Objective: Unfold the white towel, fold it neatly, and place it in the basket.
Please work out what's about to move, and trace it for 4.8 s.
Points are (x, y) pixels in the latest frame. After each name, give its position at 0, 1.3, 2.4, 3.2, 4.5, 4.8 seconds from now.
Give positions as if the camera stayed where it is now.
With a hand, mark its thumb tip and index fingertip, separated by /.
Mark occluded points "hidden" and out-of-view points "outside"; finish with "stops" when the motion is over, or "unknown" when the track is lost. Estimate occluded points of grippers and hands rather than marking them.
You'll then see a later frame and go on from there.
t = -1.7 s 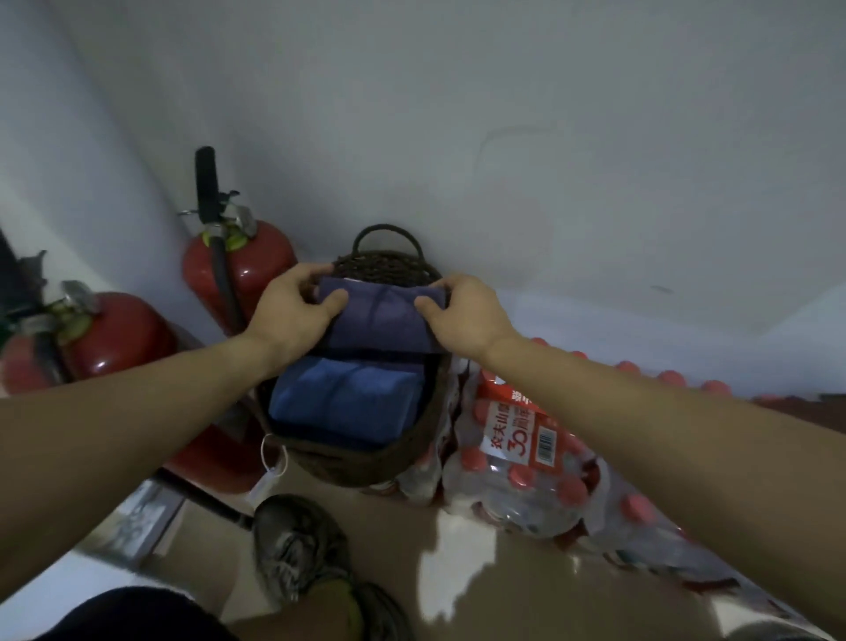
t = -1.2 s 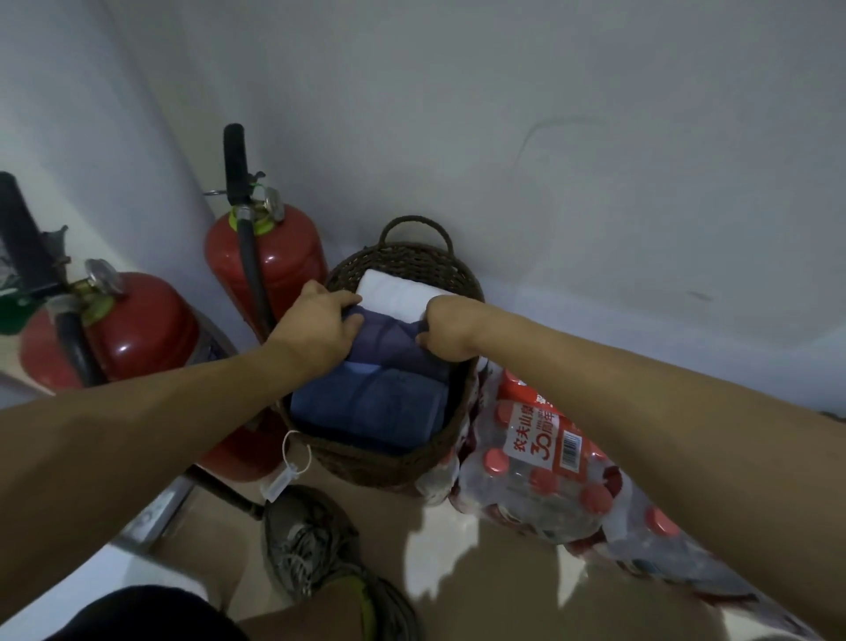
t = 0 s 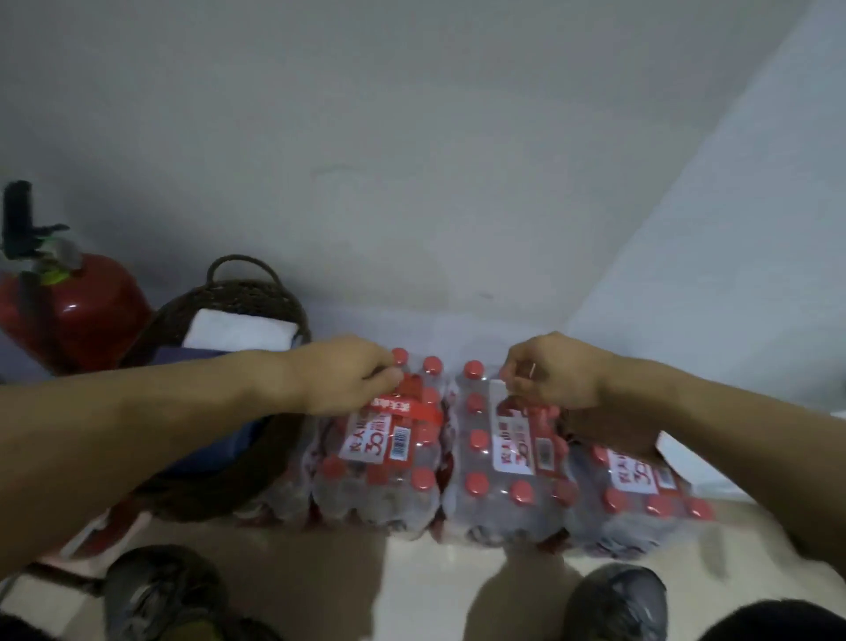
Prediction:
white towel: (687, 463) outside (517, 383) (543, 423) (564, 434) (564, 433)
left hand: (404, 373)/(377, 386) outside/(789, 287) (383, 265)/(362, 253) (455, 320)/(442, 325) (534, 285)/(538, 306) (482, 403)/(476, 380)
right hand: (510, 382)/(512, 383) outside/(834, 304) (633, 293)/(624, 312) (526, 376)/(567, 373) (502, 399)/(503, 387) (536, 366)/(543, 377)

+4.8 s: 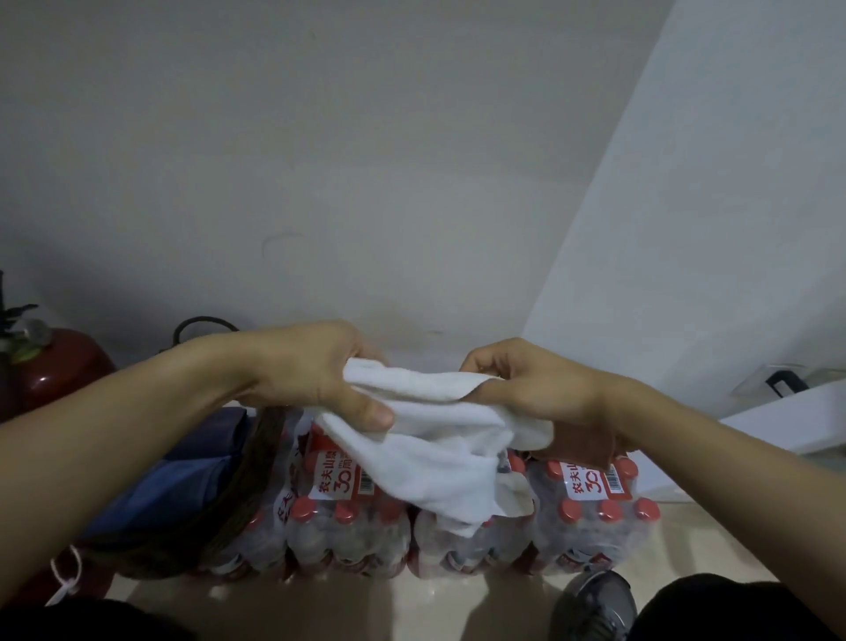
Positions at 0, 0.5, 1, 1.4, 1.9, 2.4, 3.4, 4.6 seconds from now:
white towel: (434, 439) (432, 438) (455, 519) (419, 504) (417, 484) (418, 477) (419, 493) (430, 488)
left hand: (397, 426)/(397, 408) (384, 396)/(401, 416) (398, 438)/(393, 437) (364, 398)/(347, 411) (347, 382)/(342, 392) (347, 372)/(342, 378) (345, 558)/(332, 551) (340, 486)/(321, 483)
right hand: (451, 391)/(461, 400) (535, 483)/(520, 477) (539, 490)/(530, 493) (507, 474)/(504, 461) (498, 423)/(491, 398) (489, 422)/(483, 396) (479, 574)/(493, 573) (533, 481)/(542, 470)

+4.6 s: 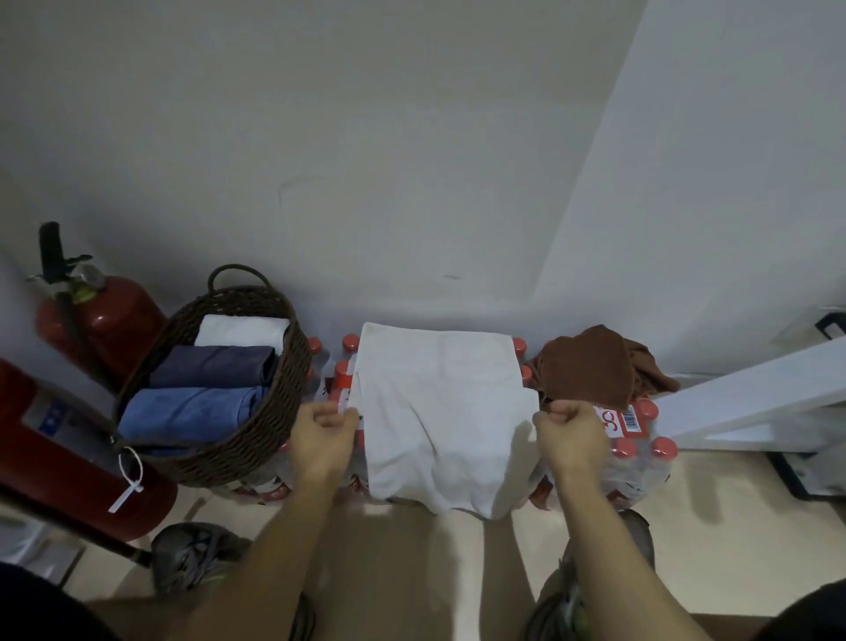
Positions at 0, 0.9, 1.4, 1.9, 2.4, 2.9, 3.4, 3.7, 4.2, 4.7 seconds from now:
white towel: (442, 418) (448, 424) (455, 413) (425, 390) (448, 394) (456, 421) (428, 400) (431, 402) (430, 413) (429, 406)
left hand: (358, 414)/(340, 411) (383, 453)/(391, 469) (430, 361)/(423, 324) (409, 298)/(403, 304) (385, 299)/(378, 313) (352, 365)/(359, 378) (352, 312)/(354, 324) (363, 317)/(362, 321) (372, 330)/(373, 332) (386, 319)/(383, 322)
right hand: (543, 415)/(552, 404) (385, 503)/(402, 487) (383, 332)/(411, 356) (411, 351)/(417, 340) (523, 445)/(522, 432) (604, 404)/(581, 409) (519, 330)/(518, 343) (504, 328)/(508, 339) (492, 343)/(499, 340) (498, 348)/(502, 345)

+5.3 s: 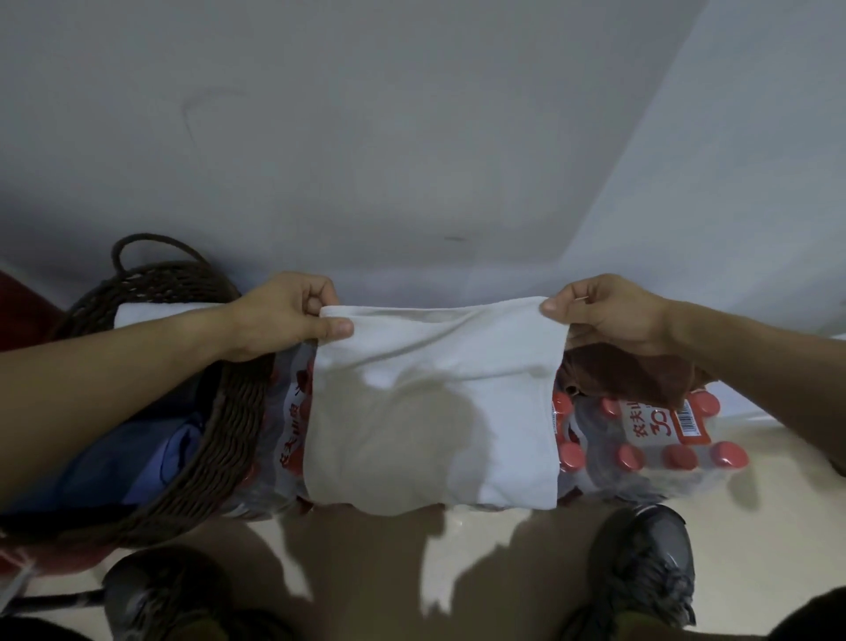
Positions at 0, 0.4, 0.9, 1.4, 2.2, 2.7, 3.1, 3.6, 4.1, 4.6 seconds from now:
white towel: (434, 407) (444, 456) (439, 474) (434, 420) (438, 410) (438, 410) (438, 412) (439, 441) (445, 438) (449, 423)
left hand: (351, 329)/(333, 325) (333, 410)/(344, 425) (347, 410)/(348, 414) (341, 326)/(333, 324) (339, 347)/(324, 350) (332, 508)/(315, 525) (340, 503)/(344, 537) (316, 526)/(321, 524) (283, 496)/(310, 481) (319, 469)/(321, 457)
right hand: (543, 310)/(548, 319) (613, 433)/(584, 427) (591, 438)/(573, 435) (530, 337)/(537, 340) (541, 332)/(561, 352) (552, 509)/(551, 505) (550, 486)/(557, 505) (552, 531)/(543, 522) (584, 526)/(580, 514) (594, 526)/(592, 507)

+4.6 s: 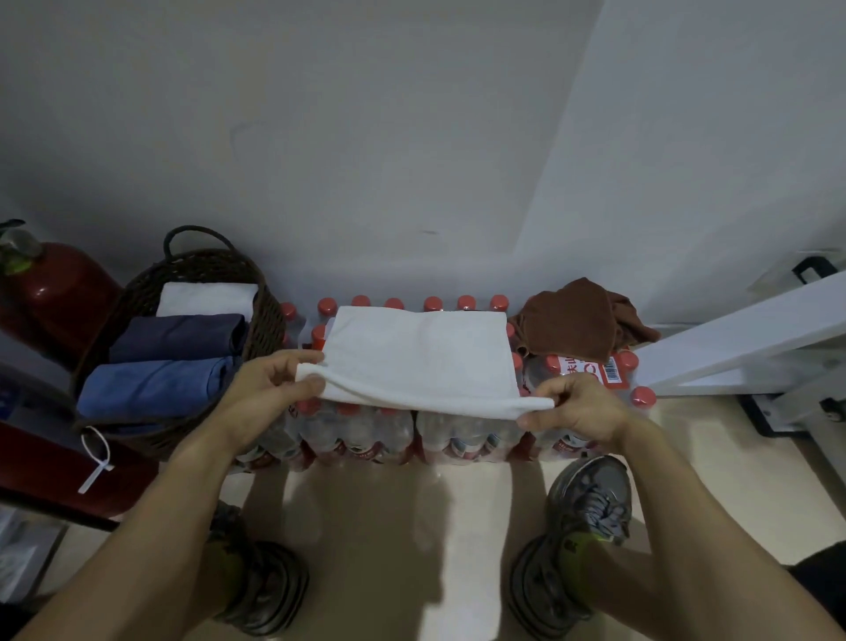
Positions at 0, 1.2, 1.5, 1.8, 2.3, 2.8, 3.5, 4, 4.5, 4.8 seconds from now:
white towel: (420, 363) (413, 374) (409, 378) (416, 378) (414, 380) (430, 378) (428, 378) (406, 370) (414, 377) (438, 382)
left hand: (322, 385)/(324, 379) (322, 341)/(318, 345) (324, 346)/(307, 350) (378, 371)/(370, 346) (387, 378)/(377, 348) (396, 380)/(384, 351) (370, 376)/(358, 373) (362, 370)/(364, 373) (390, 377)/(389, 365) (417, 348)/(424, 314)
right hand: (523, 428)/(523, 416) (496, 343)/(501, 353) (497, 349)/(505, 352) (490, 349)/(516, 361) (476, 364)/(491, 357) (502, 343)/(516, 357) (456, 314)/(472, 326) (385, 367)/(385, 361) (434, 341)/(418, 329) (428, 359)/(415, 319)

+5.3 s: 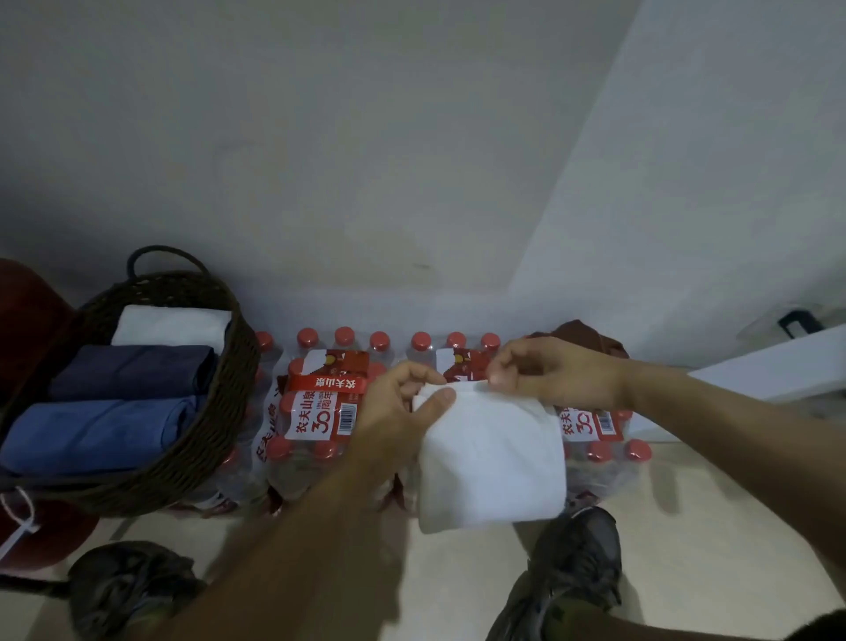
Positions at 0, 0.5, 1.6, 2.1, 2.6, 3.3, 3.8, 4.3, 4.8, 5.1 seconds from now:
white towel: (489, 455) (470, 398) (459, 401) (465, 407) (470, 416) (467, 420) (513, 430) (431, 410) (193, 302) (159, 303)
left hand: (454, 392)/(445, 382) (408, 368)/(391, 355) (416, 404)/(397, 400) (441, 453)/(440, 420) (437, 395)/(427, 386) (442, 391)/(426, 407) (527, 417)/(512, 376) (414, 345)/(424, 329) (160, 285)/(179, 276) (127, 292)/(107, 290)
right hand: (487, 390)/(488, 385) (508, 362)/(505, 339) (472, 458)/(467, 402) (499, 437)/(490, 417) (502, 405)/(498, 405) (504, 409)/(513, 416) (499, 471)/(467, 376) (411, 422)/(436, 419) (209, 294)/(232, 298) (168, 288)/(189, 275)

